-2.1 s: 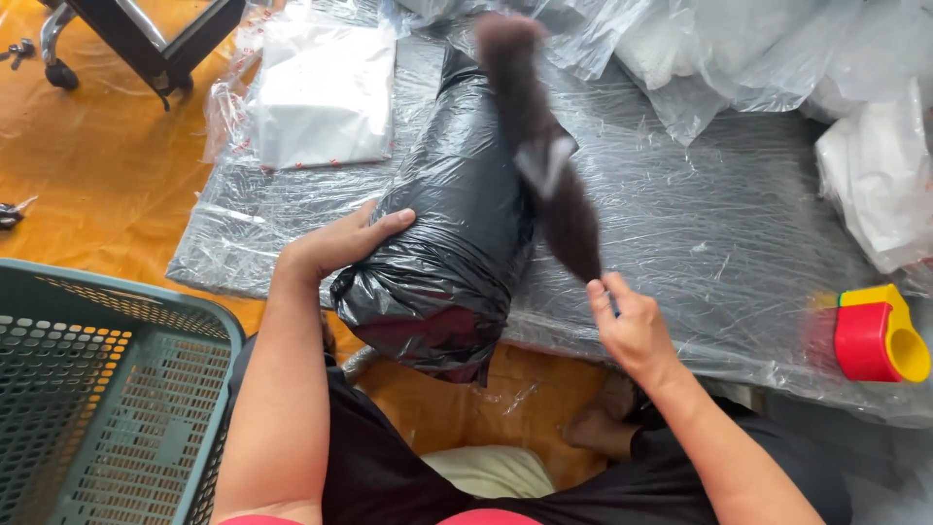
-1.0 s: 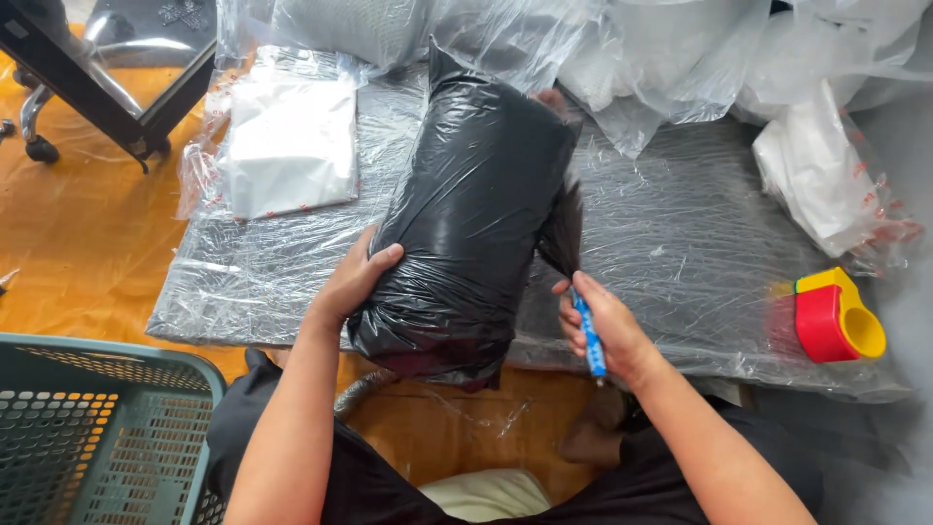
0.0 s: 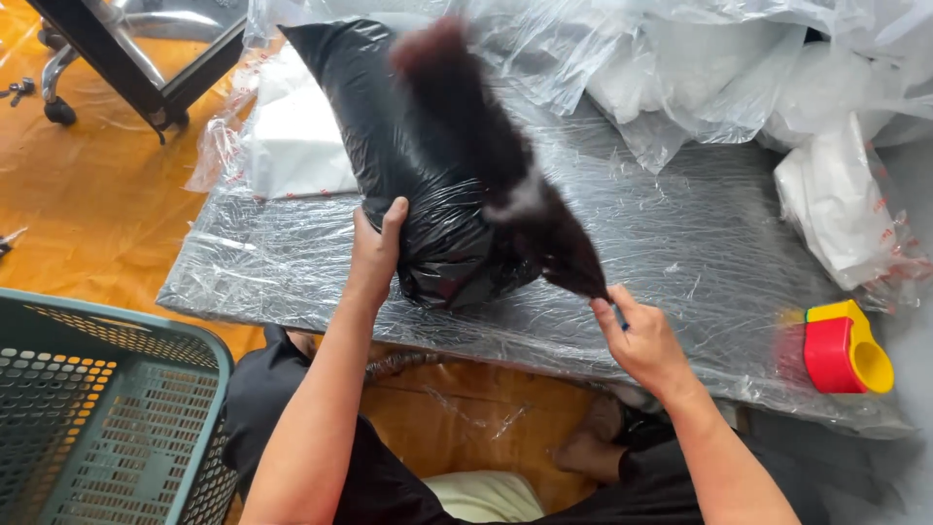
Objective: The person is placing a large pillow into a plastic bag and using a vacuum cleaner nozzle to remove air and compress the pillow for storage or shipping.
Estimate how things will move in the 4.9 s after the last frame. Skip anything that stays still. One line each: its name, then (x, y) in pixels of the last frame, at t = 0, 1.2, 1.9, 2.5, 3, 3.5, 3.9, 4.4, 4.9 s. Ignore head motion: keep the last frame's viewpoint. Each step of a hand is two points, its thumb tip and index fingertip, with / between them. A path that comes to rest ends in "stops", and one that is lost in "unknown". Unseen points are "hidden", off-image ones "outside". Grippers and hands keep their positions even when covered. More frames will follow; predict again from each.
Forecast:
black plastic-wrapped package: (408, 160) outside (149, 403) (137, 438) (188, 380) stops
feather duster with blue handle: (518, 197) (601, 200) (616, 193) (605, 208) (441, 295) (733, 255) (735, 232) (742, 231) (741, 244)
left hand: (411, 195)/(394, 209) outside (171, 416)/(159, 456) (180, 446)/(157, 468) (199, 303)/(203, 307) (382, 306)/(380, 294) (438, 313)/(429, 292) (509, 301)/(496, 263) (517, 311)/(494, 265)
right hand: (596, 303)/(593, 306) (617, 281)/(637, 275) (632, 279)/(657, 276) (624, 292)/(646, 284) (515, 362)/(507, 334) (718, 319)/(725, 326) (746, 329)/(775, 305) (713, 322)/(731, 304) (718, 327)/(737, 307)

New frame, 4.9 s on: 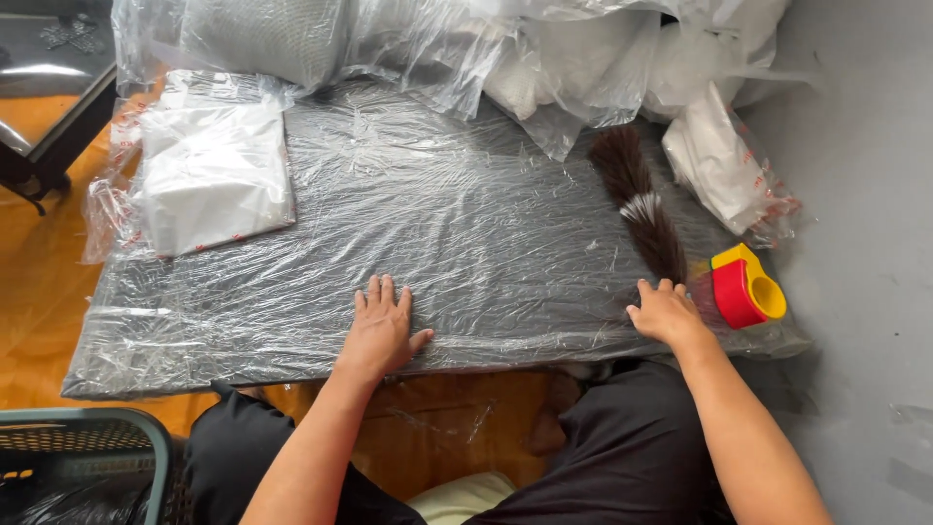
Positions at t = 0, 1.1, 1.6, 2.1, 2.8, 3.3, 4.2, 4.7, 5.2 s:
white pillow in clear plastic bag: hidden hidden outside outside (476, 219) (477, 213) (461, 216) (447, 216) (440, 236)
left hand: (433, 335)/(404, 290) (458, 345)/(405, 282) (459, 352)/(406, 289) (457, 349)/(406, 292) (390, 267)/(381, 273) (411, 297)/(374, 273) (364, 317)/(320, 266) (337, 285)/(301, 262) (295, 346)/(287, 332)
right hand: (631, 308)/(646, 285) outside/(569, 16) outside outside (454, 422)/(514, 434) (554, 252)/(593, 226) (584, 239)/(587, 244) (563, 255)/(553, 261) (685, 308)/(699, 309)

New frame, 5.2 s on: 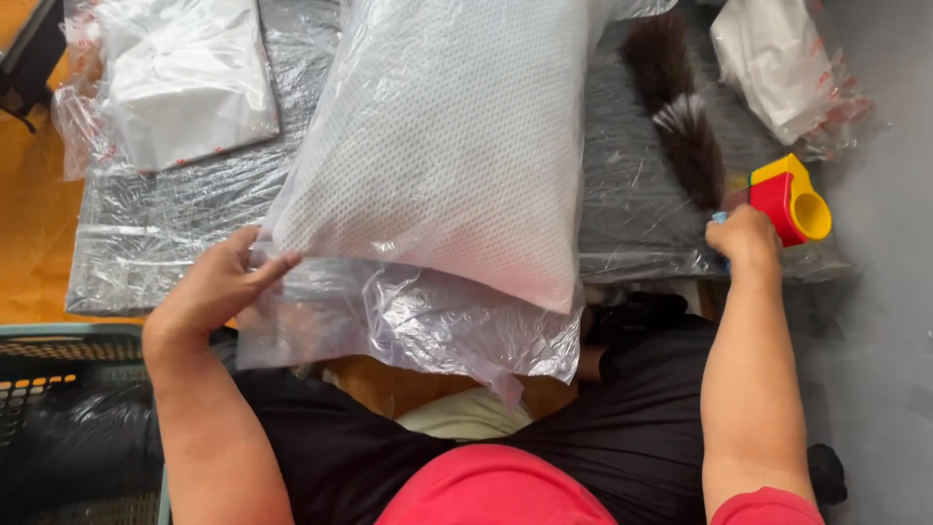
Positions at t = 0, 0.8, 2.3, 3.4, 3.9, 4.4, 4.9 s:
feather duster with blue handle: (682, 124) (527, 118) (649, 65) (500, 35) (537, 7) (606, 143) (591, 183)
white pillow in clear plastic bag: (445, 139) (423, 163) (390, 175) (381, 155) (362, 146) (365, 164) (370, 158)
left hand: (291, 256)/(284, 244) (361, 350)/(378, 329) (312, 406)/(335, 381) (403, 317)/(338, 250) (403, 315)/(339, 254) (272, 286)/(227, 255) (157, 301)/(201, 272)
right hand: (716, 227)/(731, 228) (583, 292)/(588, 261) (662, 199)/(682, 168) (618, 187)/(620, 139) (600, 133)/(616, 91) (548, 306)/(548, 315) (524, 331)/(522, 346)

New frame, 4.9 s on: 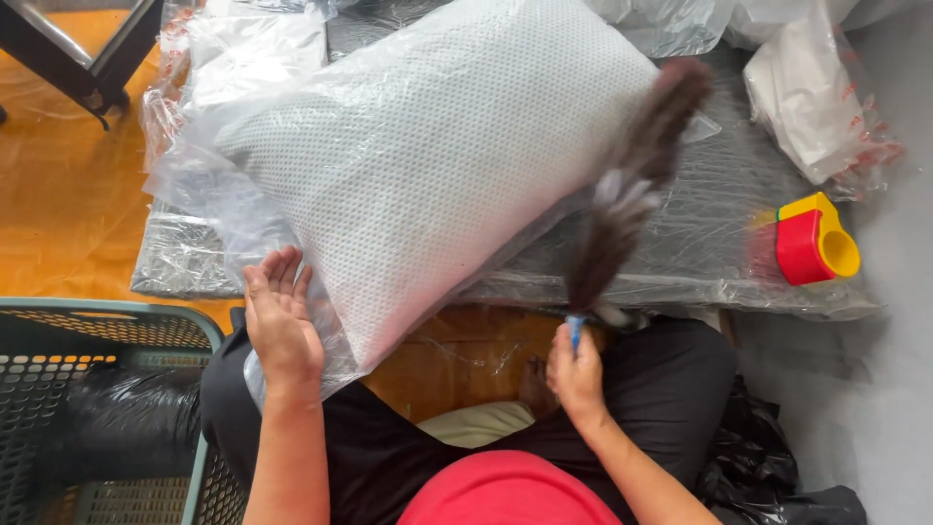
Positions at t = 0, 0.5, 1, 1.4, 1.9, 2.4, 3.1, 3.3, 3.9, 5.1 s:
feather duster with blue handle: (627, 197) (726, 176) (470, 117) (617, 37) (694, 58) (679, 120) (735, 174) (735, 174) (735, 174) (719, 169)
white pillow in clear plastic bag: (430, 160) (445, 164) (420, 176) (416, 156) (445, 147) (435, 145) (473, 164) (449, 162) (527, 240) (429, 137)
left hand: (243, 269)/(278, 250) (236, 276)/(279, 258) (240, 281)/(291, 253) (250, 270)/(298, 246) (303, 261)/(285, 249) (287, 257)/(289, 251) (408, 335)/(346, 287) (410, 340)/(352, 290) (373, 390)/(312, 357) (313, 257)/(299, 251)
right hand: (556, 333)/(553, 350) (667, 283)/(656, 300) (620, 182)/(621, 146) (731, 107)/(739, 90) (721, 215)/(733, 192) (696, 269)/(705, 249) (606, 209)/(571, 232) (582, 186)/(557, 195) (670, 234)/(645, 248) (705, 241)/(745, 225)

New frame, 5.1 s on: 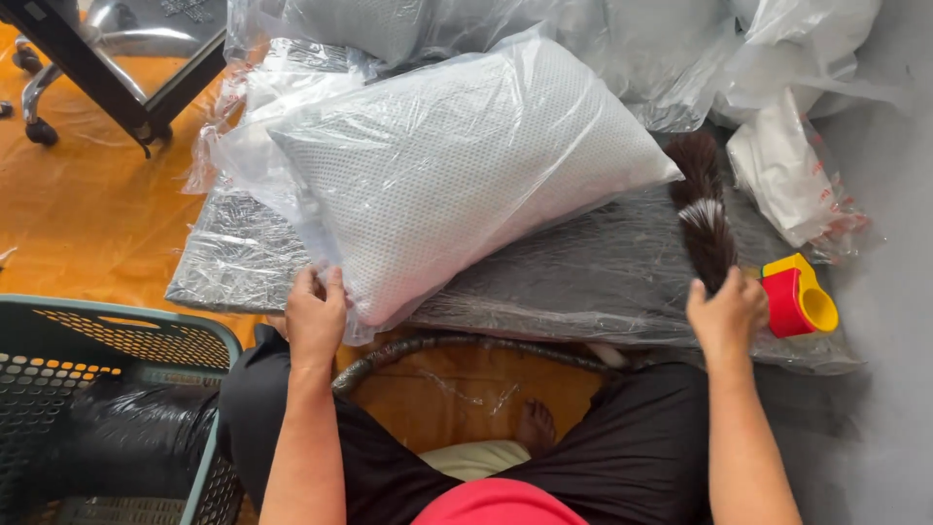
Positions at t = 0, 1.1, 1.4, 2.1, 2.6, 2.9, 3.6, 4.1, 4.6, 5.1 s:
feather duster with blue handle: (704, 219) (622, 165) (389, 299) (345, 154) (344, 134) (372, 125) outside (538, 87) (706, 165) (639, 163)
white pillow in clear plastic bag: (459, 168) (440, 167) (454, 156) (464, 146) (452, 148) (452, 148) (455, 156) (461, 156) (465, 157) (469, 160)
left hand: (336, 270)/(322, 265) (324, 251)/(288, 253) (314, 252)/(280, 253) (404, 265)/(354, 244) (241, 264)/(249, 253) (258, 257)/(254, 244) (417, 280)/(359, 250) (418, 280)/(365, 251) (416, 288)/(362, 252) (415, 292)/(362, 254)
right hand: (693, 284)/(728, 271) (604, 309)/(613, 287) (514, 388)/(513, 351) (504, 266)/(491, 217) (421, 327)/(419, 280) (438, 319)/(444, 268) (701, 90)/(707, 56) (609, 232)/(609, 192) (679, 285)/(688, 269) (664, 304)/(672, 283)

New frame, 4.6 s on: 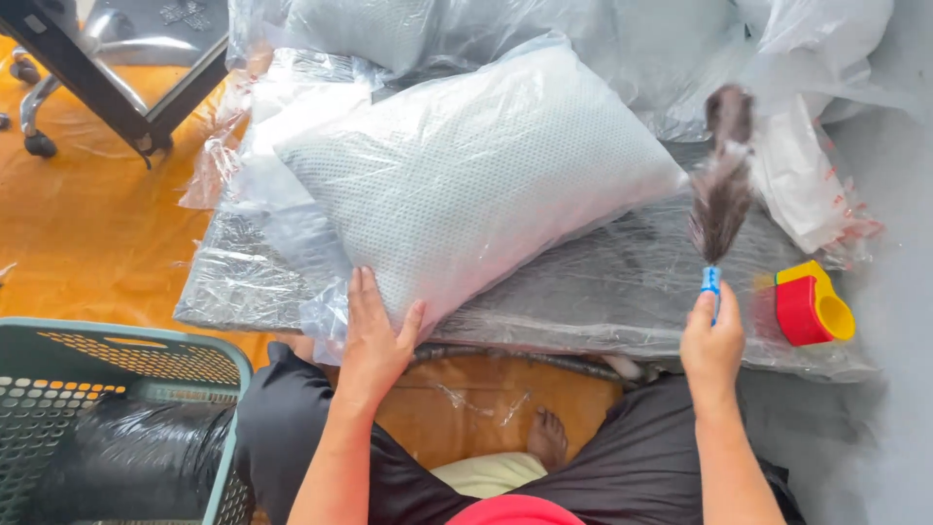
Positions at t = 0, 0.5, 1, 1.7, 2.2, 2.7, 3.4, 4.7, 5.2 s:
feather duster with blue handle: (725, 178) (653, 175) (678, 130) (525, 254) (688, 219) (638, 70) (664, 35) (656, 171) (529, 276)
white pillow in clear plastic bag: (474, 178) (478, 181) (470, 185) (482, 184) (490, 184) (503, 204) (505, 199) (519, 202) (546, 193)
left hand: (422, 308)/(366, 271) (421, 312)/(365, 272) (421, 314)/(363, 277) (362, 296)/(337, 275) (404, 296)/(363, 278) (534, 401)/(510, 333) (380, 286)/(351, 264) (377, 281)/(344, 281) (383, 285)/(361, 282)
right hand: (696, 301)/(704, 283) (680, 321)/(688, 298) (670, 291)/(685, 263) (540, 416)/(535, 395) (636, 349)/(635, 341) (710, 186)/(721, 150) (708, 112)/(724, 89) (665, 297)/(658, 296) (640, 410)/(637, 383)

